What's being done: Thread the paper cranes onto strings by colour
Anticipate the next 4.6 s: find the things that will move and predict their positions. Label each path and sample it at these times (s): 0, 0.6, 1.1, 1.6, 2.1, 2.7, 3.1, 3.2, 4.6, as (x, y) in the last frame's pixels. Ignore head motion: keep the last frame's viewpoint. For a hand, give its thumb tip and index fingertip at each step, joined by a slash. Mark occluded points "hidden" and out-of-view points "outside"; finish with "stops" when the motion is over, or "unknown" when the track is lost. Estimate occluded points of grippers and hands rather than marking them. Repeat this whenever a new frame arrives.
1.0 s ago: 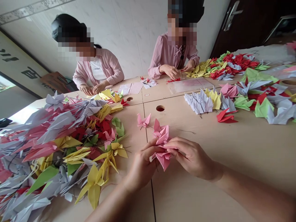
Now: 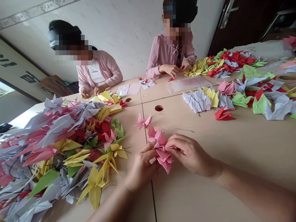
string of pink paper cranes: (162, 150) (162, 152) (161, 149) (162, 148) (162, 150) (167, 137) (165, 139) stops
left hand: (167, 161)/(173, 154) (165, 161)/(170, 156) (165, 160)/(169, 157) (162, 154)/(163, 155) (158, 153)/(159, 153) (153, 149)/(151, 148) (154, 147)/(154, 142) (153, 146)/(156, 143) (160, 152)/(157, 145)
right hand: (168, 147)/(168, 152) (166, 148)/(167, 151) (167, 148)/(162, 136) (166, 146)/(165, 151) (167, 162)/(158, 151) (169, 136)/(168, 139) (170, 137)/(168, 138) (171, 135)/(169, 137) (172, 137)/(169, 140)

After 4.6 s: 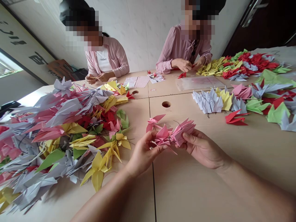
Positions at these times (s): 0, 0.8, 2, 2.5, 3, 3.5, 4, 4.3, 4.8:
string of pink paper cranes: (173, 134) (168, 140) (168, 150) (172, 137) (173, 133) (167, 140) (166, 140) (167, 139) (168, 141)
left hand: (168, 146)/(164, 139) (165, 141)/(167, 144) (161, 148)/(166, 140) (161, 142)/(161, 137) (158, 134)/(155, 136) (164, 141)/(157, 137) (162, 138)/(159, 140) (165, 140)/(163, 142) (157, 136)/(160, 140)
right hand: (183, 133)/(179, 135) (172, 149)/(168, 149) (175, 155)/(168, 155) (179, 142)/(176, 139) (177, 138)/(172, 137) (171, 148)/(168, 145) (170, 150)/(168, 149) (171, 146)/(170, 144) (172, 144)/(167, 143)

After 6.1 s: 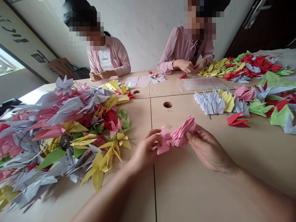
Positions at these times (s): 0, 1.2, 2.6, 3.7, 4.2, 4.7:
string of pink paper cranes: (179, 135) (176, 134) (165, 147) (171, 143) (170, 142) (170, 146)
left hand: (166, 148)/(162, 149) (167, 147)/(166, 136) (164, 137)/(164, 144) (168, 140)/(176, 147) (173, 149)/(172, 146) (167, 149)/(164, 151)
right hand: (186, 131)/(183, 132) (185, 126)/(181, 125) (173, 153)/(169, 150) (173, 144)/(174, 144) (170, 148)/(170, 138) (168, 150)/(167, 148)

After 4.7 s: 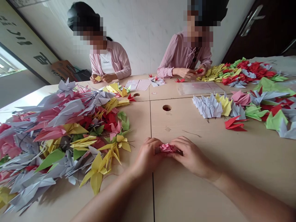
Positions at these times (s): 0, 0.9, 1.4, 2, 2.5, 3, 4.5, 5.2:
string of pink paper cranes: (168, 148) (173, 139) (168, 145) stops
left hand: (165, 151)/(163, 153) (172, 152)/(170, 144) (162, 151)/(164, 147) (168, 152)/(169, 135) (167, 152)/(168, 137) (170, 157)/(163, 132) (173, 158)/(158, 134) (174, 157)/(159, 135)
right hand: (167, 152)/(166, 150) (171, 146)/(167, 146) (171, 148)/(166, 138) (173, 146)/(167, 140) (172, 147)/(165, 143) (173, 149)/(165, 137) (173, 150)/(166, 142) (174, 150)/(165, 142)

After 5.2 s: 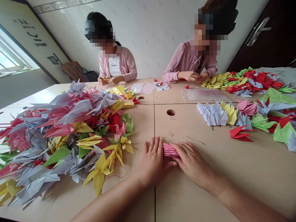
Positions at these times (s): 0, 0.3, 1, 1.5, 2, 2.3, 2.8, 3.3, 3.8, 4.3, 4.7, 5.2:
string of pink paper cranes: (170, 150) (171, 151) (172, 153) (173, 148) (171, 154) (171, 152) (171, 153) (171, 155) (172, 158) (171, 145) (172, 148) (170, 153)
left hand: (177, 163)/(162, 139) (179, 165)/(166, 137) (169, 156)/(171, 151) (173, 154)/(169, 151) (172, 158)/(173, 157) (169, 158)/(173, 153) (168, 158)/(173, 147) (170, 157)/(172, 158) (170, 159)/(170, 161) (173, 152)/(170, 148) (171, 153)/(169, 142) (166, 154)/(166, 155)
right hand: (177, 155)/(169, 147) (177, 156)/(169, 147) (179, 153)/(173, 154) (181, 146)/(182, 132) (176, 155)/(168, 144) (173, 156)/(170, 137) (172, 156)/(165, 143) (175, 154)/(173, 160) (175, 156)/(176, 163) (172, 156)/(171, 148) (179, 152)/(174, 149) (173, 155)/(170, 138)

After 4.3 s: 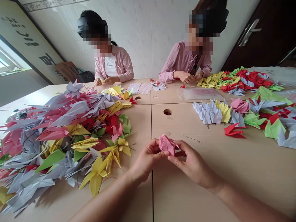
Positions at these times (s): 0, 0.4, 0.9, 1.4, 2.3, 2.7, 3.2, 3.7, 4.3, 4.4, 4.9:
string of pink paper cranes: (168, 145) (169, 148) (167, 152) (164, 153) (168, 152) (168, 153) (169, 156) (170, 162) (163, 149) stops
left hand: (170, 151)/(167, 148) (168, 153)/(166, 141) (164, 154)/(164, 155) (163, 155)/(163, 155) (165, 157)/(167, 151) (166, 156)/(167, 157) (164, 156)/(164, 160) (170, 166)/(162, 169) (172, 150)/(176, 147) (168, 147)/(173, 148) (167, 148)/(173, 151)
right hand: (169, 155)/(167, 148) (176, 151)/(171, 149) (170, 155)/(167, 138) (167, 163)/(164, 139) (168, 158)/(167, 140) (170, 157)/(165, 140) (175, 155)/(168, 158) (170, 167)/(178, 167) (168, 156)/(171, 155) (167, 162)/(167, 153) (174, 149)/(172, 155)

